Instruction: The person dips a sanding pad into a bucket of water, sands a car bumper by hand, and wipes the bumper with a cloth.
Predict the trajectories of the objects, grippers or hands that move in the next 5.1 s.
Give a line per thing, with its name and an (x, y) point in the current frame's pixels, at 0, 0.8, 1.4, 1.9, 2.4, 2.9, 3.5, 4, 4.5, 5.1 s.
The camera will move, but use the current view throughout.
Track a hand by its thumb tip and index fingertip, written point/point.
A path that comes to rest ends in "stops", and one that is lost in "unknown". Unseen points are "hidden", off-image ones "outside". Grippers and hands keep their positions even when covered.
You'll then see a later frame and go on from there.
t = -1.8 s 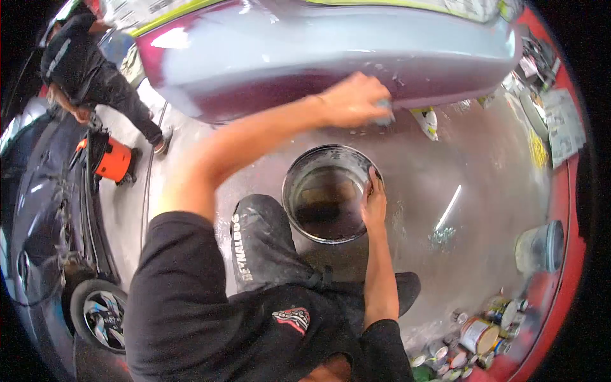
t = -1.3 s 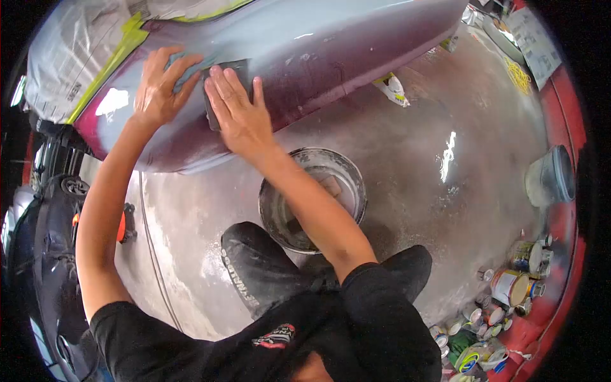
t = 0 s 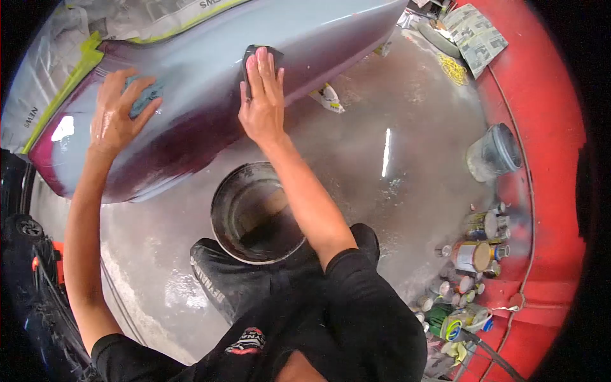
blue cloth: (143, 95) (140, 95) (140, 94) (148, 97) (207, 57) (213, 60) (127, 94) stops
dark sanding pad with yellow backing: (261, 69) (262, 66) (226, 75) (227, 85) (252, 69) (303, 50) (279, 60) (293, 68) (295, 57) (219, 87)
left hand: (151, 98)/(148, 77) (144, 96)/(142, 77) (146, 96)/(144, 78) (161, 97)/(152, 83) (224, 59)/(209, 49) (227, 64)/(216, 50) (138, 89)/(131, 82) stops
right hand: (240, 85)/(248, 57) (243, 85)/(250, 57) (211, 102)/(220, 69) (200, 106)/(225, 75) (226, 85)/(254, 62) (289, 55)/(308, 40) (267, 54)/(291, 39) (291, 58)/(308, 49) (283, 55)/(303, 41) (192, 107)/(218, 79)

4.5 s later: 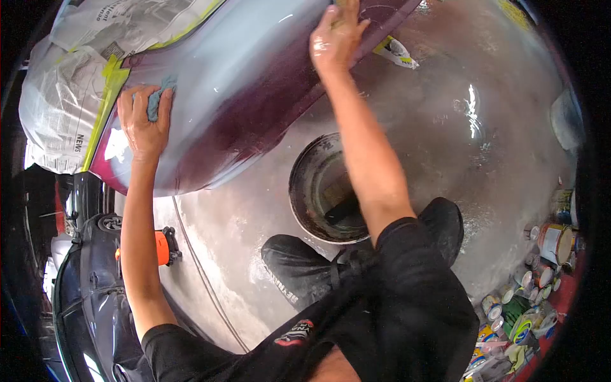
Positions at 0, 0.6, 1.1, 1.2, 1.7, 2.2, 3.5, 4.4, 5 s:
dark sanding pad with yellow backing: (341, 10) (260, 63) (260, 85) (259, 89) (271, 89) (308, 48) (211, 133) (271, 45) outside
right hand: (325, 10)/outside (236, 93)/(256, 55) (227, 114)/(254, 77) (236, 111)/(262, 76) (255, 104)/(273, 73) (293, 67)/(304, 42) (220, 151)/(203, 132) (254, 81)/(269, 42) (324, 13)/outside

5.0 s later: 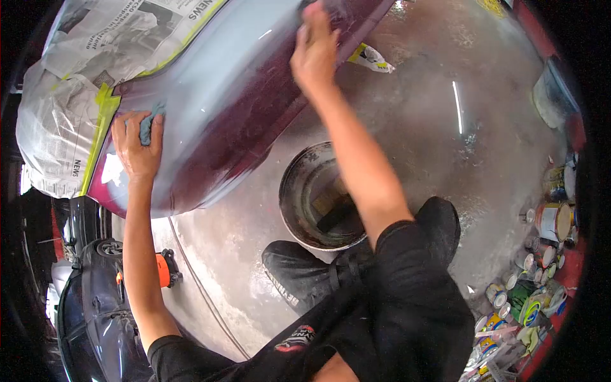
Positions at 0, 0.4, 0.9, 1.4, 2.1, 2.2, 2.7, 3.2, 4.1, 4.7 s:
dark sanding pad with yellow backing: (309, 13) (288, 18) (310, 31) (328, 42) (270, 116) (322, 64) (337, 57) (270, 161) (319, 150) (288, 135)
right hand: (295, 30)/(306, 6) (297, 39)/(284, 10) (324, 0)/outside (317, 34)/(341, 26) (254, 127)/(276, 106) (314, 60)/(330, 53) (323, 53)/(335, 45) (280, 181)/(278, 163) (321, 139)/(317, 139) (330, 18)/(350, 18)

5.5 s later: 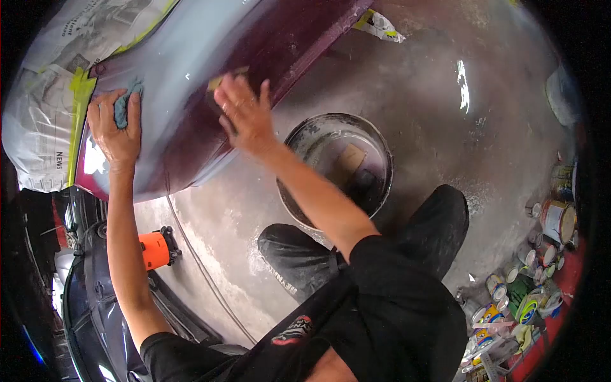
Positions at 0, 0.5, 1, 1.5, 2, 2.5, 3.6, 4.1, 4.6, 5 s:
dark sanding pad with yellow backing: (227, 84) (222, 75) (232, 61) (266, 97) hidden hidden (308, 66) (315, 56) (345, 31) (307, 60)
right hand: (228, 101)/(229, 73) (224, 95)/(222, 65) (229, 85)/(225, 47) (269, 125)/(272, 98) unknown

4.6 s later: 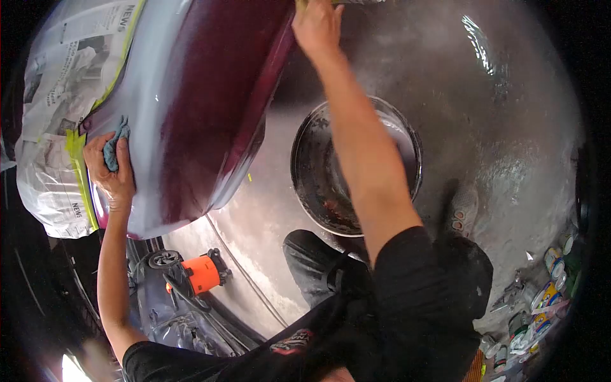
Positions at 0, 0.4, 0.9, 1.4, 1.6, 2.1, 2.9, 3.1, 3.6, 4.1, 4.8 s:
blue cloth: (114, 149) (114, 147) (114, 147) (114, 147) (114, 148) (114, 148) (114, 146) (114, 147) (114, 147) (114, 147) (139, 40)
dark sanding pad with yellow backing: (305, 4) (274, 49) (240, 113) (257, 80) (290, 15) (264, 61) (268, 30) outside outside outside (203, 6)
left hand: (119, 137)/(112, 133) (119, 139)/(112, 134) (119, 138)/(111, 132) (119, 137)/(112, 132) (120, 137)/(111, 133) (119, 137)/(111, 132) (120, 137)/(111, 133) (120, 137)/(112, 133) (120, 138)/(112, 133) (121, 137)/(112, 132) (163, 21)/(148, 30)
right hand: (294, 5)/outside outside (230, 122)/(253, 84) (257, 88)/(272, 56) (273, 45)/(291, 18) (261, 71)/(276, 42) (255, 38)/(285, 12) outside (280, 9)/outside (230, 27)/outside (193, 31)/outside

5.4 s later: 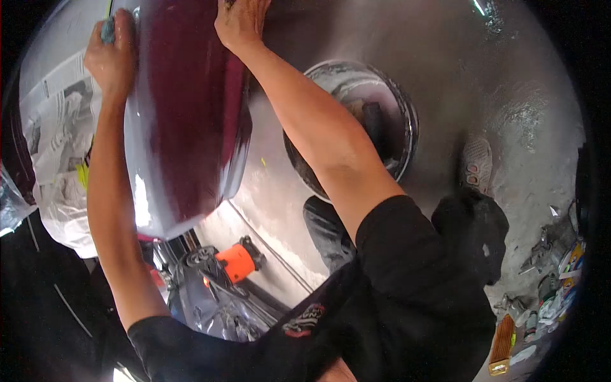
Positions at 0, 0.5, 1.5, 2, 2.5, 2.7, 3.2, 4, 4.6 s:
dark sanding pad with yellow backing: (232, 4) (246, 17) hidden hidden hidden hidden hidden outside outside
right hand: outside (234, 16)/(259, 8) (254, 43)/(230, 56) (239, 47)/(216, 61) outside/(225, 7) (252, 16)/(230, 24) (263, 15)/(253, 22) (235, 0)/outside (219, 0)/outside

